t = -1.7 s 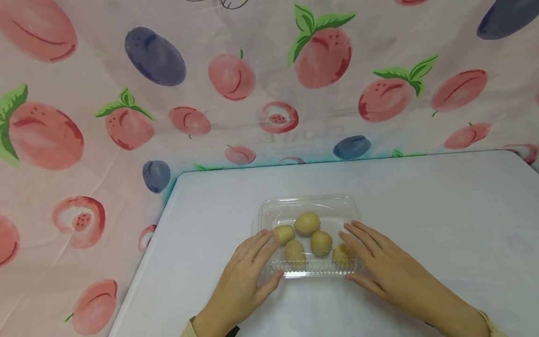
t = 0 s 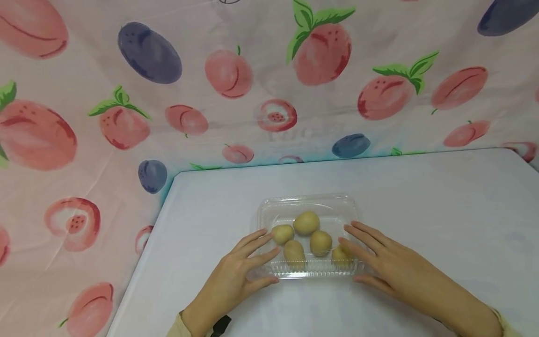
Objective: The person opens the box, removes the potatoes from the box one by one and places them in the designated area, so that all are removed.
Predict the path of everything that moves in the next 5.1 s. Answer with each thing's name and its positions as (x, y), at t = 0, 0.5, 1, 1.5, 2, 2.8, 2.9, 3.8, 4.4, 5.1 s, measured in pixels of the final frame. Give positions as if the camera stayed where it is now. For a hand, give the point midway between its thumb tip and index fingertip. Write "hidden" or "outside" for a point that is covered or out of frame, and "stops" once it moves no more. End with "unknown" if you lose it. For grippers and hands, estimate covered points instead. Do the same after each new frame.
left hand: (281, 265) (280, 264) (278, 263) (270, 260) (268, 253) (268, 256) (268, 256) (259, 247) (264, 239) (271, 240)
right hand: (346, 260) (348, 263) (351, 260) (352, 261) (353, 261) (355, 259) (356, 258) (353, 256) (354, 248) (355, 239)

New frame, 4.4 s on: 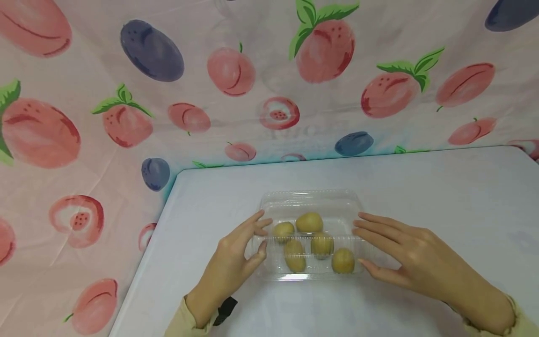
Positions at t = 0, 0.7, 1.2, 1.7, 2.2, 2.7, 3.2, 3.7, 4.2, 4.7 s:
clear plastic clamshell box: (312, 233) (313, 232) (313, 232) (313, 231) (314, 229) (314, 228) (314, 227) (314, 225) (314, 218) (313, 219)
left hand: (266, 237) (273, 238) (272, 231) (268, 218) (266, 206) (260, 196) (256, 191) (253, 189) (256, 189) (261, 191)
right hand: (356, 248) (357, 238) (356, 228) (359, 212) (358, 202) (365, 194) (368, 188) (367, 184) (364, 184) (359, 187)

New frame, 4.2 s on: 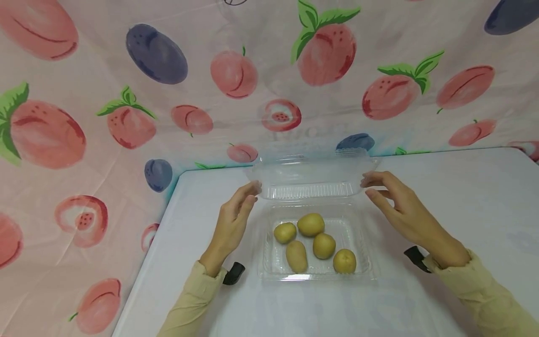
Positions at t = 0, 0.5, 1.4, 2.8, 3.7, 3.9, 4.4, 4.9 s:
left hand: (258, 190) (263, 192) (266, 202) (262, 217) (265, 224) stops
right hand: (365, 186) (360, 188) (354, 197) (334, 217) (324, 234) (322, 236) (321, 237) (319, 246)

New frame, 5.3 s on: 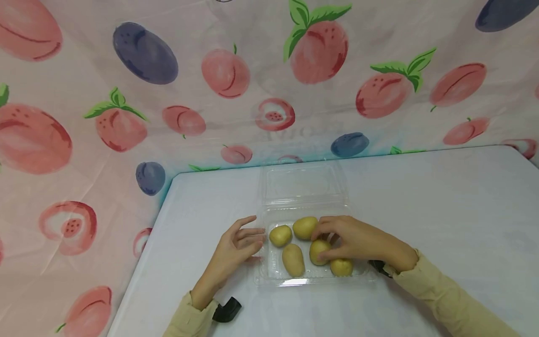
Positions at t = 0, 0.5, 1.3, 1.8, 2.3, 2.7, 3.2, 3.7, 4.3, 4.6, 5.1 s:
round yellow potato: (320, 252) (321, 250) (320, 246) (327, 239) (336, 232) (346, 224) (354, 218) (362, 212) (368, 209) (371, 207) (375, 203)
right hand: (315, 252) (316, 252) (316, 247) (323, 241) (332, 234) (343, 226) (352, 220) (361, 213) (367, 210) (371, 208) (373, 204)

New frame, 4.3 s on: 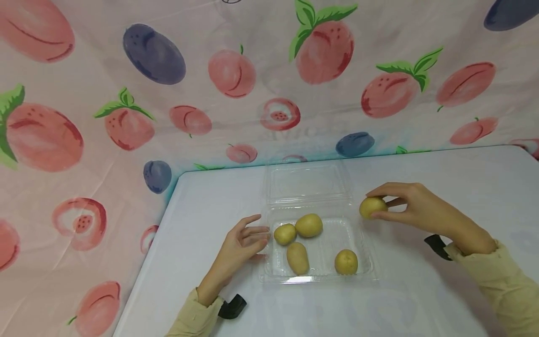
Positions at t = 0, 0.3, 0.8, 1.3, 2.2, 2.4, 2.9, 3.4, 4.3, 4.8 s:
round yellow potato: (373, 208) (376, 206) (380, 202) (385, 200) stops
right hand: (372, 209) (376, 208) (378, 203) (382, 200) (386, 198) (385, 198) (385, 195) (385, 193) (373, 202) (364, 209)

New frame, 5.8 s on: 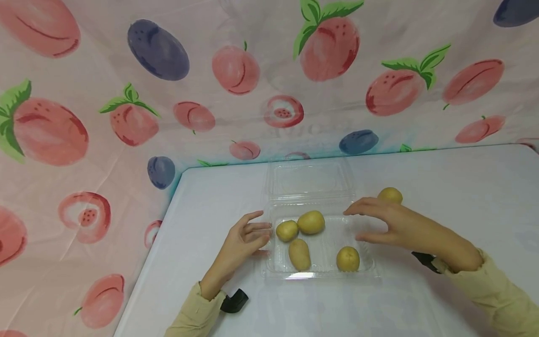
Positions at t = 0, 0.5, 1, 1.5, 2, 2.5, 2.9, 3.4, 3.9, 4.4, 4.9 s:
round yellow potato: (348, 259) (348, 259) (348, 259) (348, 259) (348, 259) (346, 256) (346, 256) (345, 254) (347, 249) (355, 237) (365, 227)
right hand: (351, 228) (345, 238) (342, 246) (340, 252) (340, 254) (339, 259) (339, 261) (340, 259) (342, 253) (351, 243) (362, 235)

